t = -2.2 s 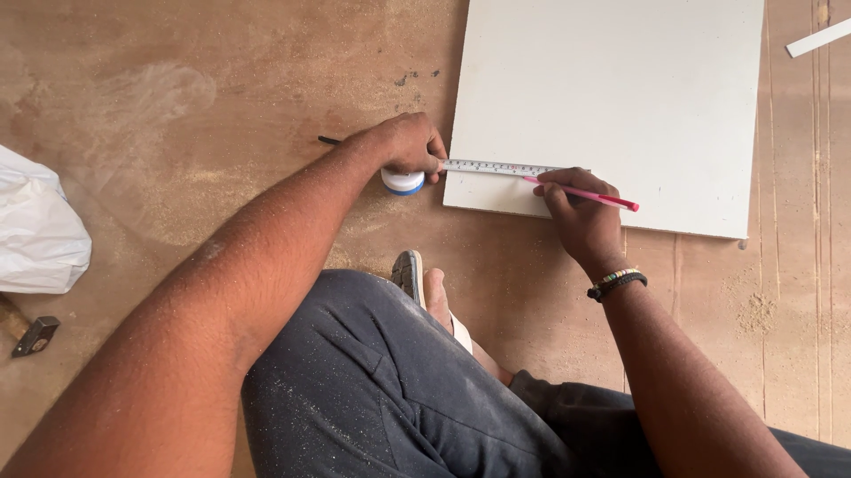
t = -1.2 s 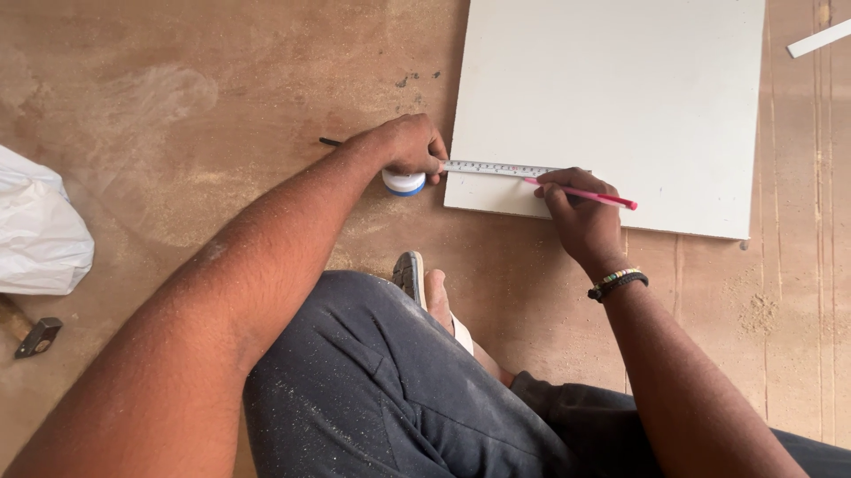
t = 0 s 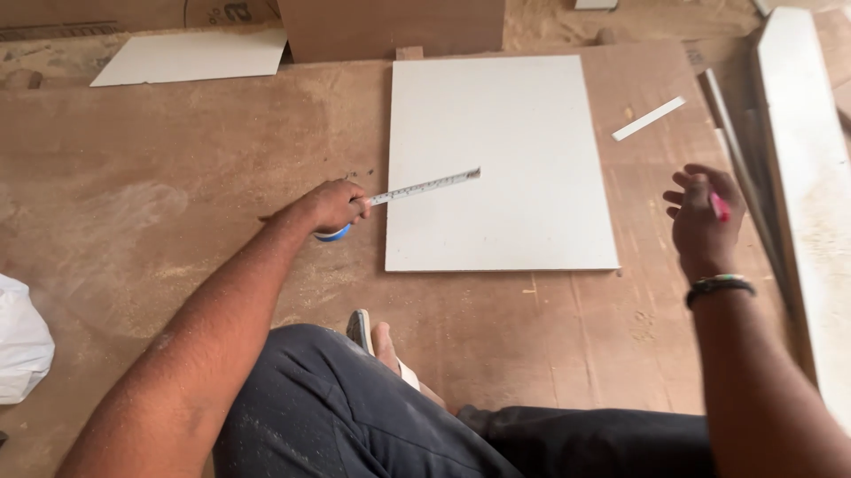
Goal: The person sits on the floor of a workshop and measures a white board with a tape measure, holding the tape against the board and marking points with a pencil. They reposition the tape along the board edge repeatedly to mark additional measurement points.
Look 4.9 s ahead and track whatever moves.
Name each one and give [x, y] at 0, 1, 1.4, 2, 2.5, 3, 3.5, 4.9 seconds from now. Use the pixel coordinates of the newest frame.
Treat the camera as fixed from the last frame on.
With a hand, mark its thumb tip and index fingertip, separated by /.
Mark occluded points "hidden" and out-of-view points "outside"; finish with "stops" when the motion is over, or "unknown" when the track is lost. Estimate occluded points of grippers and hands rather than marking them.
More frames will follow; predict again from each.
white and blue tape measure: [335, 230] [425, 321] [451, 352] [456, 337] [463, 337] [485, 246] [488, 231] [488, 143]
pink pencil: [717, 204] [654, 277] [499, 320] [519, 291] [519, 294] [639, 236] [639, 254] [610, 150]
left hand: [366, 206]/[366, 215] [461, 329]/[451, 271] [515, 371]/[483, 261] [497, 316]/[447, 246] [514, 338]/[483, 282] [508, 264]/[488, 234] [482, 236]/[473, 234] [478, 142]/[477, 145]
right hand: [698, 176]/[687, 169] [617, 277]/[610, 273] [481, 321]/[478, 309] [487, 285]/[471, 302] [487, 295]/[481, 293] [613, 233]/[608, 224] [631, 236]/[632, 231] [607, 138]/[608, 135]

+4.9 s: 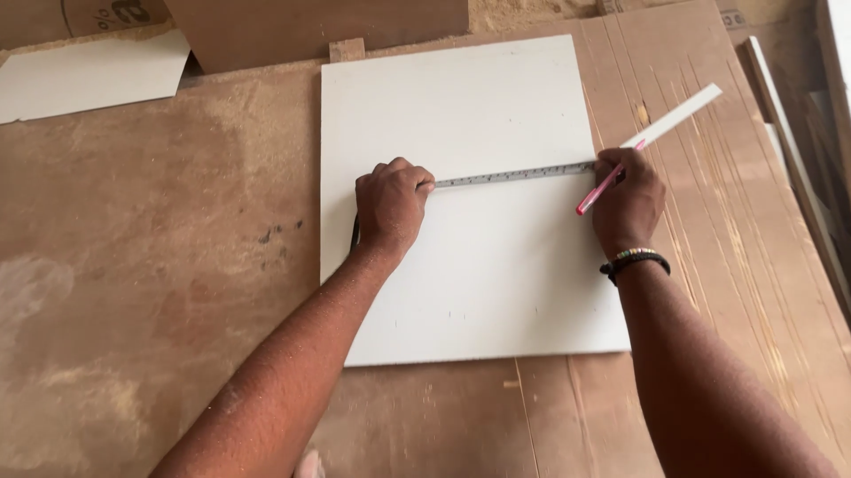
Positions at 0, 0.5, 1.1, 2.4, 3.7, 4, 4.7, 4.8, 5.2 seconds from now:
white and blue tape measure: [444, 183] [435, 117] [433, 111] [447, 288] [427, 104] stops
pink pencil: [608, 181] [581, 116] [584, 90] [778, 271] [564, 79] [561, 79] [564, 78] [586, 76] [647, 148]
left hand: [430, 185]/[428, 189] [418, 121]/[418, 123] [418, 114]/[415, 113] [436, 286]/[432, 288] [414, 108]/[410, 108] stops
right hand: [603, 165]/[604, 160] [582, 97]/[580, 95] [553, 93]/[551, 89] [737, 243]/[721, 231] [533, 88]/[536, 84] [531, 90]/[533, 86] [536, 89]/[537, 84] [554, 82]/[556, 77] [617, 147]/[624, 145]

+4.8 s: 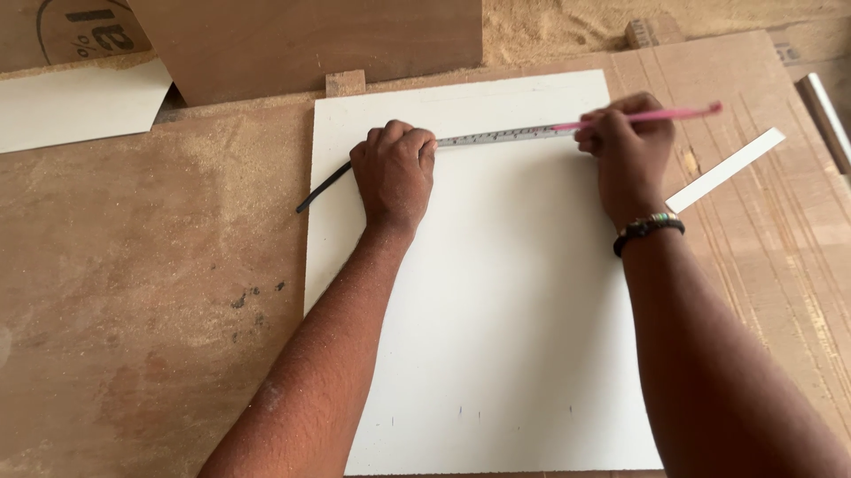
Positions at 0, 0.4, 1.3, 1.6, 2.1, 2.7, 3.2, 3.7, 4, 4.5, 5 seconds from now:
pink pencil: [638, 117] [716, 207] [618, 121] [618, 124] [618, 124] [618, 126] [637, 122] [620, 125] stops
right hand: [598, 122]/[601, 117] [677, 203]/[686, 201] [587, 127]/[586, 122] [586, 131]/[586, 126] [587, 131]/[587, 127] [586, 133]/[586, 128] [611, 120]/[612, 120] [593, 129]/[590, 126] [595, 124]/[595, 123] [592, 129]/[588, 126] [592, 129]/[588, 126]

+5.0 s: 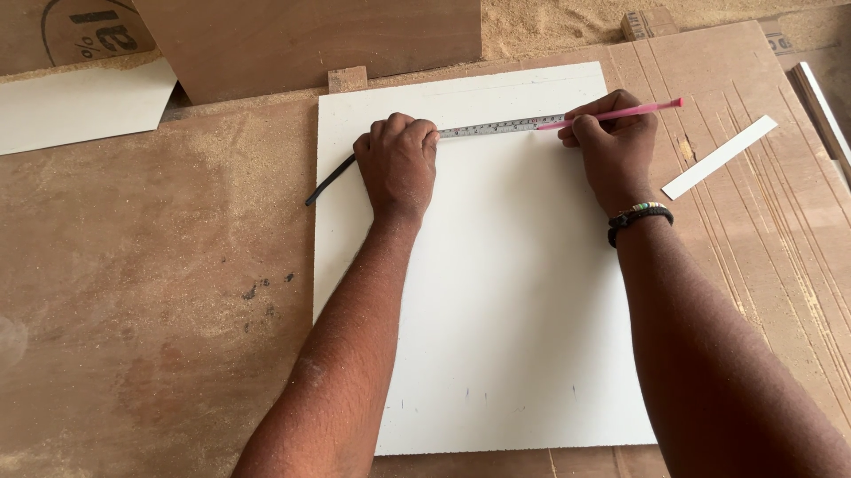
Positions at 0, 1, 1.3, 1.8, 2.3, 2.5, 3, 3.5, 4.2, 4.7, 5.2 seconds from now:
pink pencil: [612, 116] [613, 116] [614, 114] [617, 113] [615, 112] [609, 114] [617, 114] [615, 115] [615, 115] [615, 114] [652, 126]
right hand: [584, 120]/[580, 117] [586, 119]/[582, 117] [586, 117]/[584, 116] [586, 115]/[584, 114] [584, 113]/[585, 112] [585, 116]/[583, 113] [589, 117]/[587, 115] [587, 118]/[585, 116] [587, 120]/[585, 117] [586, 119]/[585, 116] [627, 123]/[630, 128]

